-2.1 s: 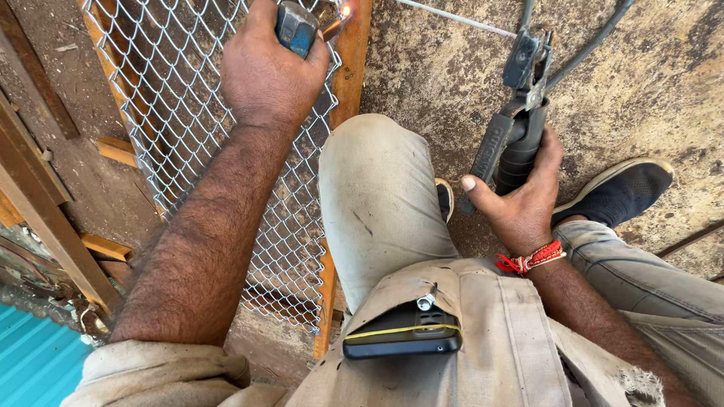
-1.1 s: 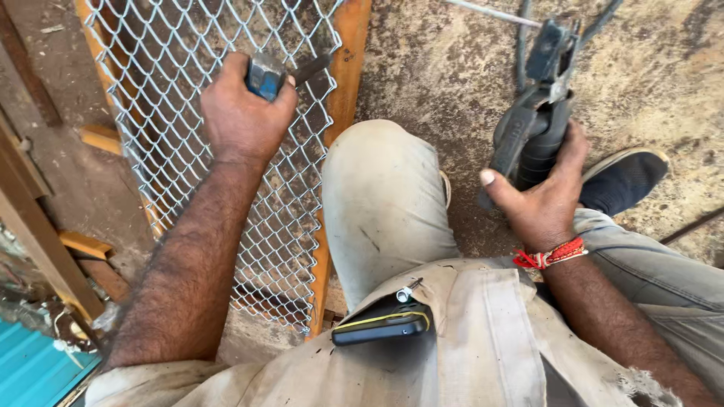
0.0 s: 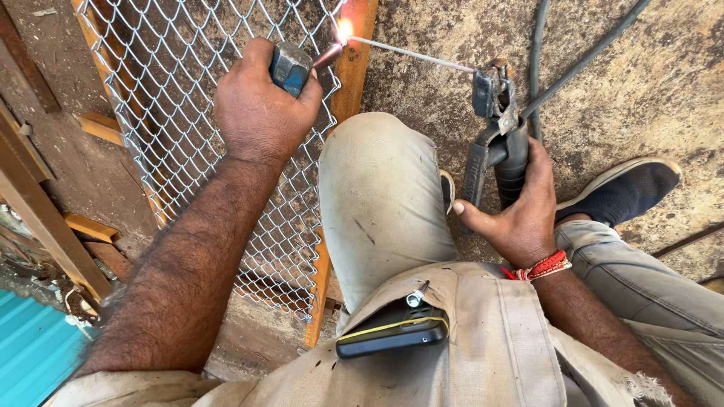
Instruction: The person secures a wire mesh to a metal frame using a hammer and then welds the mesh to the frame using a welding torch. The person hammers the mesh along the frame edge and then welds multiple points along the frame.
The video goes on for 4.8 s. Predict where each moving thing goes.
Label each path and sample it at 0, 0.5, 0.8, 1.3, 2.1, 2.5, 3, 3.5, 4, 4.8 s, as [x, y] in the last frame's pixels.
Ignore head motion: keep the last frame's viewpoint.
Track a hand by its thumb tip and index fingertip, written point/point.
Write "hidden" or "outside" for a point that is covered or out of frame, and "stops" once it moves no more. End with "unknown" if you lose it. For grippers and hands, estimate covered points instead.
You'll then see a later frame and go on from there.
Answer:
small blue-headed metal hammer: [297, 68] [299, 65] [298, 67] [301, 67] [295, 68] [294, 72] [297, 68] [262, 119] [291, 123] [274, 131]
black welding electrode holder with rod: [501, 136] [503, 139] [500, 141] [509, 141] [498, 141] [496, 139] [579, 147] [595, 146] [594, 148] [582, 138]
left hand: [306, 72]/[277, 59] [312, 72]/[276, 60] [313, 71]/[282, 58] [312, 72]/[282, 55] [310, 71]/[279, 60] [312, 72]/[278, 62] [312, 76]/[273, 49] [276, 119]/[251, 102] [299, 130]/[277, 111] [291, 125]/[259, 111]
right hand: [459, 204]/[530, 138] [461, 205]/[531, 141] [459, 208]/[527, 141] [463, 205]/[536, 141] [456, 206]/[525, 140] [455, 205]/[523, 142] [525, 232]/[599, 152] [557, 227]/[610, 151] [551, 228]/[613, 148] [540, 216]/[598, 142]

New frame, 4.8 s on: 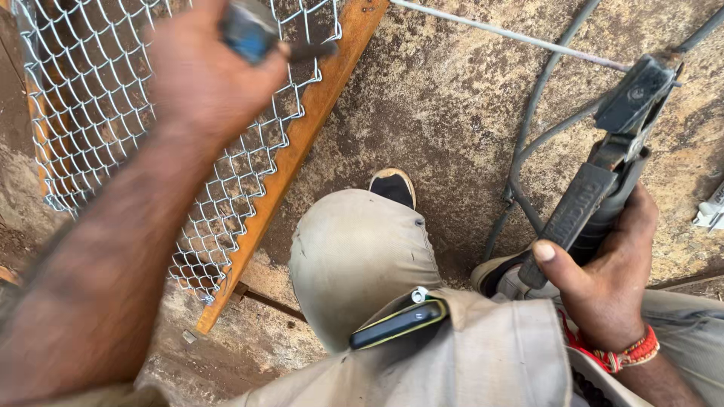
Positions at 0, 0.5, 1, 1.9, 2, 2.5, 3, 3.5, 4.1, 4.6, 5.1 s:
small blue-headed metal hammer: [260, 36] [294, 72] [275, 35] [282, 41] [281, 41] [282, 38] [282, 37] [283, 39] [283, 52] [233, 102] [254, 100]
black welding electrode holder with rod: [609, 170] [570, 163] [582, 161] [519, 137] [518, 136] [515, 140] [514, 135] [538, 131] [547, 140] [551, 158] [494, 173]
left hand: [286, 39]/[248, 0] [302, 80]/[273, 61] [280, 37]/[257, 14] [287, 48]/[258, 24] [282, 50]/[259, 27] [289, 48]/[261, 27] [288, 48]/[261, 26] [290, 46]/[262, 16] [292, 60]/[263, 47] [244, 113]/[215, 96] [254, 106]/[234, 85]
right hand: [540, 242]/[617, 179] [512, 235]/[590, 160] [522, 235]/[599, 165] [468, 216]/[552, 137] [467, 214]/[550, 135] [468, 220]/[548, 140] [465, 216]/[545, 135] [475, 209]/[564, 133] [482, 221]/[577, 150] [483, 233]/[578, 171] [452, 248]/[526, 174]

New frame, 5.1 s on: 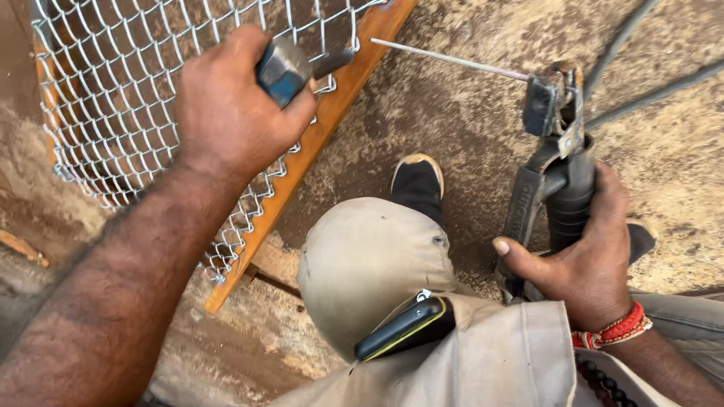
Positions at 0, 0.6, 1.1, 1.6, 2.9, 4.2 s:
small blue-headed metal hammer: [291, 70] [312, 87] [311, 82] [316, 77] [313, 76] [286, 120]
black welding electrode holder with rod: [557, 164] [553, 163] [538, 157] [538, 153] [576, 132] [574, 157]
left hand: [291, 78]/[270, 52] [313, 95]/[289, 83] [318, 94]/[289, 63] [323, 95]/[292, 64] [322, 83]/[291, 68] [287, 127]/[263, 115]
right hand: [500, 245]/[597, 166] [496, 238]/[584, 161] [488, 235]/[573, 150] [490, 232]/[573, 149] [509, 218]/[614, 130] [511, 235]/[600, 149]

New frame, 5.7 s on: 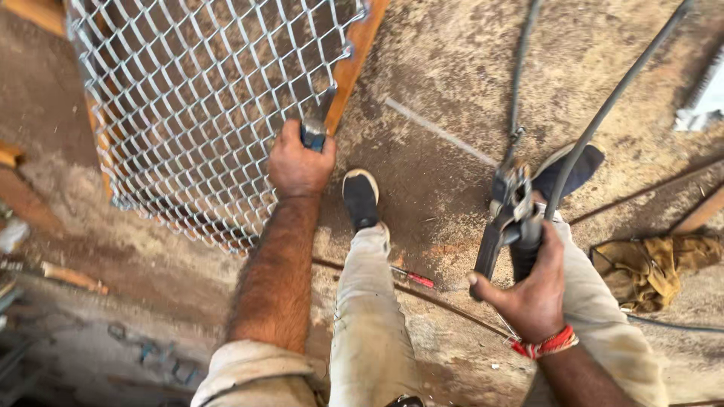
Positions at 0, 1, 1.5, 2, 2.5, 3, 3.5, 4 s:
small blue-headed metal hammer: [316, 127] [308, 130] [301, 118] [305, 120] [306, 108] [309, 113] [322, 109] [320, 100]
black welding electrode holder with rod: [515, 226] [437, 280] [440, 276] [438, 276] [436, 271] [440, 269] [445, 267] [437, 207]
left hand: [330, 137]/[303, 129] [318, 135]/[304, 135] [309, 117]/[296, 122] [319, 118]/[305, 124] [320, 109]/[308, 111] [322, 111]/[308, 113] [331, 116]/[318, 114] [336, 105]/[317, 107]
right hand: [474, 278]/[544, 225] [403, 309]/[445, 282] [406, 306]/[452, 281] [406, 305]/[449, 277] [404, 302]/[450, 276] [408, 298]/[452, 270] [414, 296]/[459, 268] [395, 241]/[449, 216]

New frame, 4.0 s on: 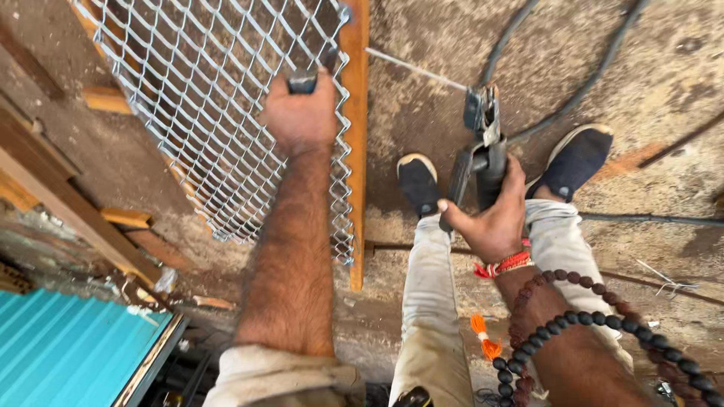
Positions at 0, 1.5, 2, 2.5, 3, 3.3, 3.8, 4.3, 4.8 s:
small blue-headed metal hammer: [307, 79] [296, 90] [296, 96] [297, 100] stops
black welding electrode holder with rod: [484, 153] [464, 149] [451, 147] [444, 153] [462, 151] [452, 145] [449, 153] [448, 150] [447, 147]
left hand: [325, 78]/[307, 89] [310, 91]/[303, 99] [308, 91]/[298, 100] [308, 92]/[302, 104] [307, 89]/[298, 97] [308, 94]/[299, 102] [305, 93]/[296, 104] [306, 96]/[301, 107] [306, 93]/[302, 107]
right hand: [443, 208]/[504, 159] [444, 167]/[457, 156] [412, 198]/[469, 151] [410, 201]/[465, 155] [427, 201]/[473, 156] [416, 199]/[467, 153] stops

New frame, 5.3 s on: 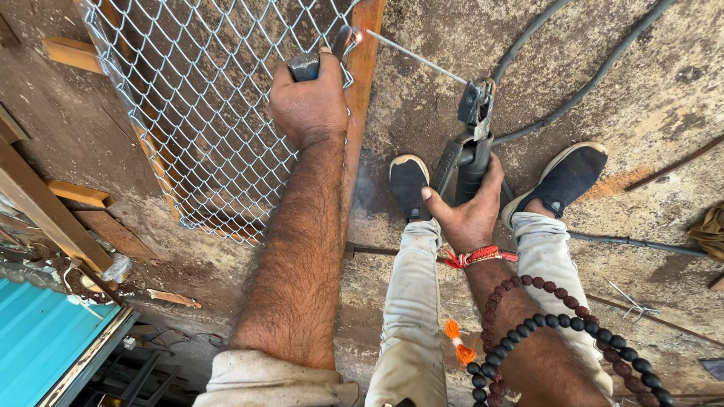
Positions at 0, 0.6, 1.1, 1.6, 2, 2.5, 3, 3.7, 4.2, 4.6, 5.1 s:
small blue-headed metal hammer: [309, 66] [306, 66] [305, 70] [295, 127] [291, 140] [319, 128] [321, 122] [317, 128] stops
black welding electrode holder with rod: [472, 139] [490, 167] [495, 219] [498, 264] [485, 254] [457, 208] [435, 184] [434, 187] stops
left hand: [325, 57]/[316, 71] [320, 56]/[312, 71] [318, 62]/[307, 75] [311, 110]/[294, 114] [306, 133]/[293, 139] [330, 129]/[312, 131] [332, 126]/[322, 130] [330, 126]/[319, 131] [339, 133]/[324, 136] [337, 128]/[320, 129] [335, 128]/[320, 132]
right hand: [426, 191]/[489, 151] [439, 210]/[502, 172] [454, 255]/[497, 226] [454, 285]/[495, 257] [444, 282]/[489, 257] [414, 245]/[464, 217] [394, 220]/[445, 194] [395, 221]/[446, 194] [392, 220]/[443, 194] stops

